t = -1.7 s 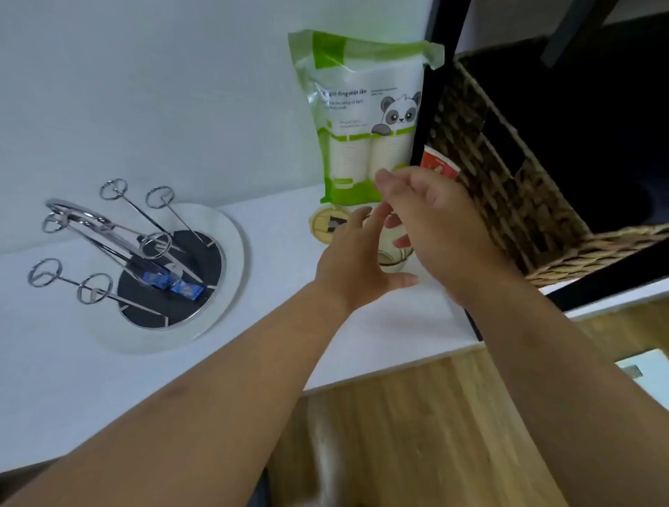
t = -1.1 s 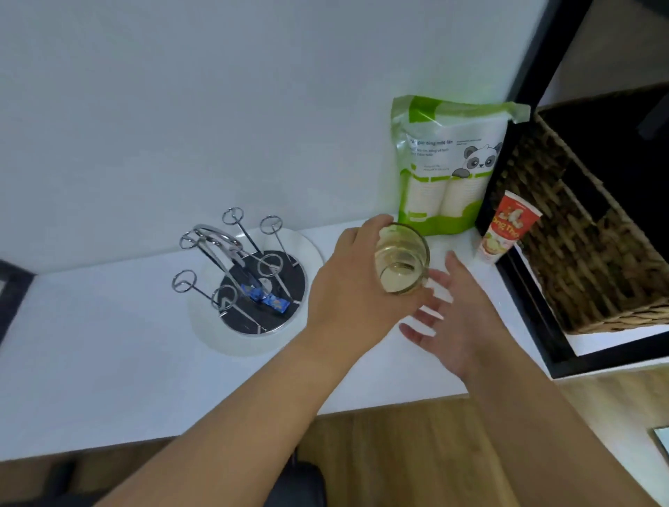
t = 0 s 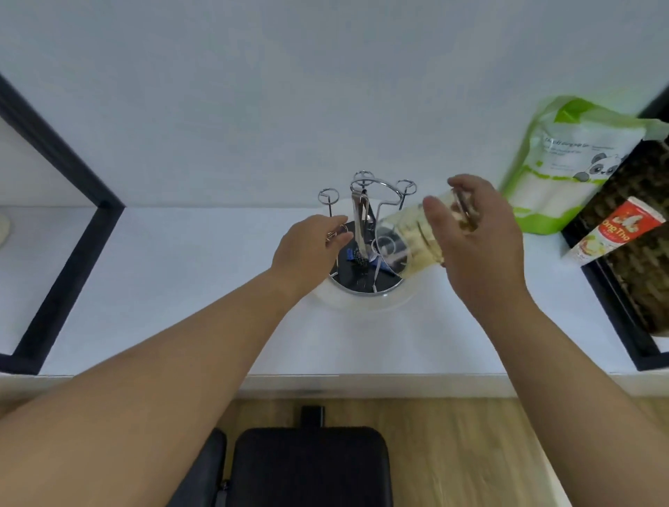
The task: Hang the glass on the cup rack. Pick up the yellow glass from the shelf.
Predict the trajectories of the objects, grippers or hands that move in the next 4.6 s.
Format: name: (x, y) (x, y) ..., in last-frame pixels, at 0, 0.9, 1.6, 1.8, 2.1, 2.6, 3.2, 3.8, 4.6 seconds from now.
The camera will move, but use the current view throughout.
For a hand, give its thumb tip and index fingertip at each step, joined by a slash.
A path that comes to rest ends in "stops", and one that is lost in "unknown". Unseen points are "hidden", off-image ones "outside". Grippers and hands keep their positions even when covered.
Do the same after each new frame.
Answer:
tall pale-tinted glass: (421, 234) (370, 255) (371, 257) (374, 254) (376, 257) (376, 257) hidden hidden hidden
left hand: (346, 233)/(343, 219) (341, 228)/(341, 213) (342, 229)/(340, 207) (342, 229)/(336, 206) (323, 147)/(328, 142) unknown
right hand: (434, 198)/(451, 180) (352, 264)/(363, 222) (352, 273)/(366, 216) (357, 269)/(369, 206) (359, 217)/(375, 130) unknown

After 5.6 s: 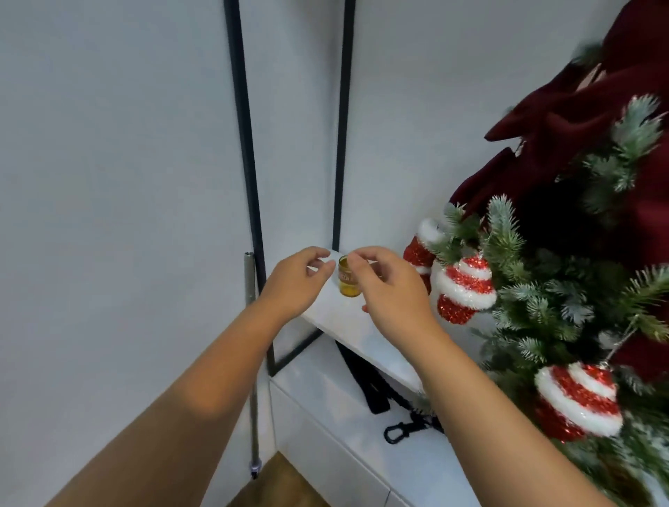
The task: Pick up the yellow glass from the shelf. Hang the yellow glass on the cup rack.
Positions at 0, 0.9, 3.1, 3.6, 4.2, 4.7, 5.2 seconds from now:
left hand: (333, 259)/(331, 253) (362, 273)/(352, 240) unknown
right hand: (350, 252)/(346, 255) (343, 240)/(351, 236) unknown

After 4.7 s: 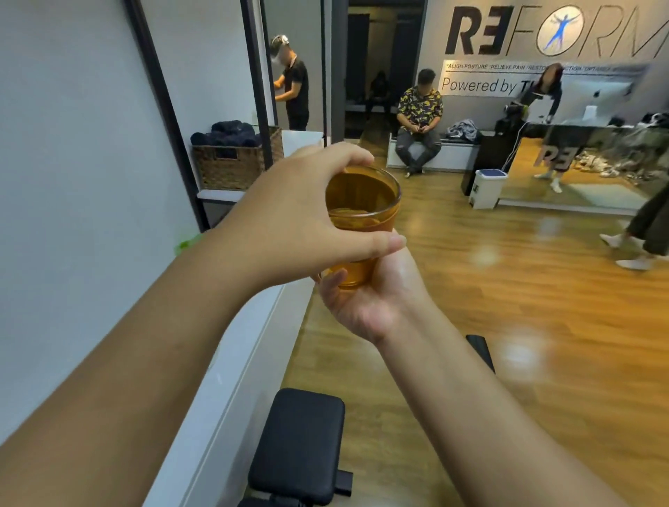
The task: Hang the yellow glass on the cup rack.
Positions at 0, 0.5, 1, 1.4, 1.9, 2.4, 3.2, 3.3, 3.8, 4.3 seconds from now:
tall pale-tinted glass: hidden hidden hidden (197, 338) (197, 338) (194, 333) (185, 343) stops
yellow glass with brown sleeve: (362, 222) (367, 175) (318, 141) (256, 189) (217, 255) (208, 294) (199, 320) (198, 322) (200, 330) (199, 332)
left hand: (407, 240)/(386, 157) (391, 183)/(377, 140) (328, 152)/(306, 128) (210, 195)/(218, 200) (196, 295)/(187, 294) (199, 322)/(184, 324) (188, 334)/(174, 335) stops
right hand: (356, 211)/(320, 217) (358, 177)/(340, 184) (302, 155)/(293, 162) (249, 196)/(238, 206) (211, 259)/(209, 263) (193, 288)/(198, 290) (190, 329)/(172, 316) (189, 332)/(169, 317) (195, 340)/(170, 324) (195, 344)/(169, 324)

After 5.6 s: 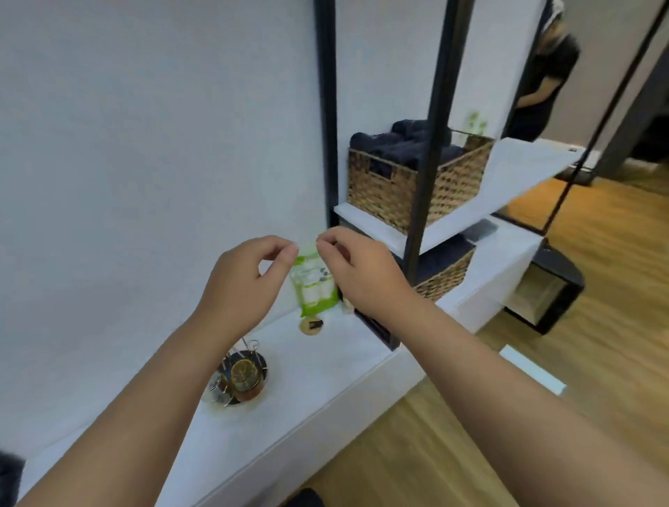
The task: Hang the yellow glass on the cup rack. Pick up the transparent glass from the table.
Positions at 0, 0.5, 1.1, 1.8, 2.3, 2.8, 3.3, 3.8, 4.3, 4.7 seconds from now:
left hand: (292, 245)/(300, 253) outside outside unknown
right hand: (320, 242)/(316, 245) outside outside unknown

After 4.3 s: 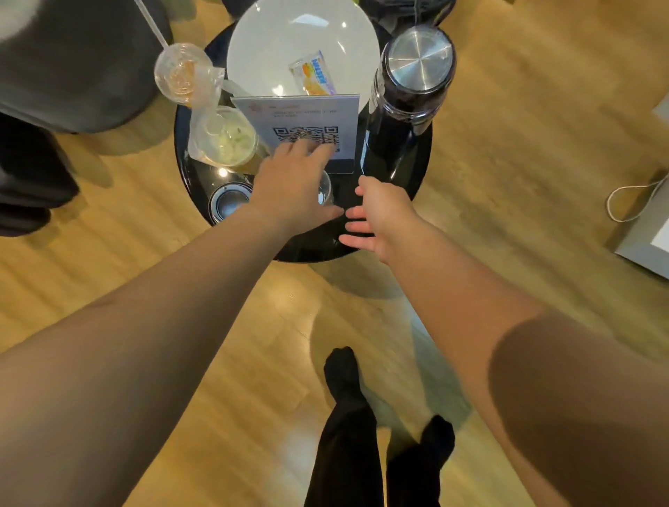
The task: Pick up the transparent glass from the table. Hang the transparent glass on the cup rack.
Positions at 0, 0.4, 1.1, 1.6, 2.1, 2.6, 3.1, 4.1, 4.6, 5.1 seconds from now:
transparent glass with panda face: (320, 190) (316, 191) (343, 162) hidden hidden hidden hidden hidden hidden hidden
left hand: (344, 209)/(331, 144) (328, 218)/(323, 155) (357, 185)/(341, 127) unknown
right hand: (360, 186)/(359, 193) (343, 189)/(342, 200) (358, 151)/(331, 173) unknown

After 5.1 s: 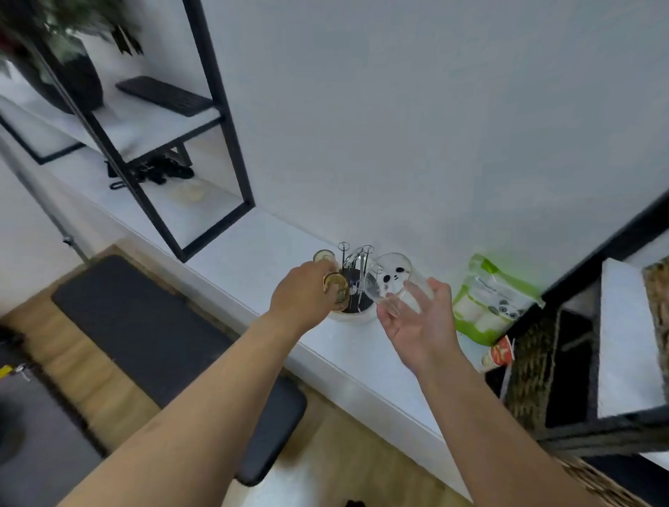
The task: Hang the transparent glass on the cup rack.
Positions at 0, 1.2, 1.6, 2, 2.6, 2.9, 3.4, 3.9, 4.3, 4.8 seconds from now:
tall pale-tinted glass: (324, 260) (324, 260) (324, 260) (324, 260) (324, 260) (324, 260) (324, 260) (322, 272) stops
yellow glass with brown sleeve: (336, 290) (327, 283) (324, 276) (324, 276) (325, 278) (326, 281) (333, 291) (338, 292) stops
transparent glass with panda face: (397, 283) (369, 283) (340, 281) (335, 283) (338, 288) (342, 288) (355, 287) hidden hidden hidden
chrome cup rack with round base: (353, 285) (348, 287) (345, 284) (341, 284) (343, 284) (343, 284) (343, 284) (343, 282) (339, 282) (337, 281)
left hand: (334, 283)/(334, 265) (328, 287)/(336, 270) (324, 281)/(335, 262) (323, 282)/(335, 264) (325, 282)/(336, 264) (328, 286)/(337, 266) (317, 270)/(325, 252) (323, 278)/(334, 256) stops
right hand: (421, 278)/(397, 283) (362, 275)/(382, 266) (332, 277)/(348, 257) (326, 282)/(342, 261) (329, 287)/(343, 272) (331, 290)/(348, 268) (331, 304)/(359, 271) (325, 295)/(349, 275) stops

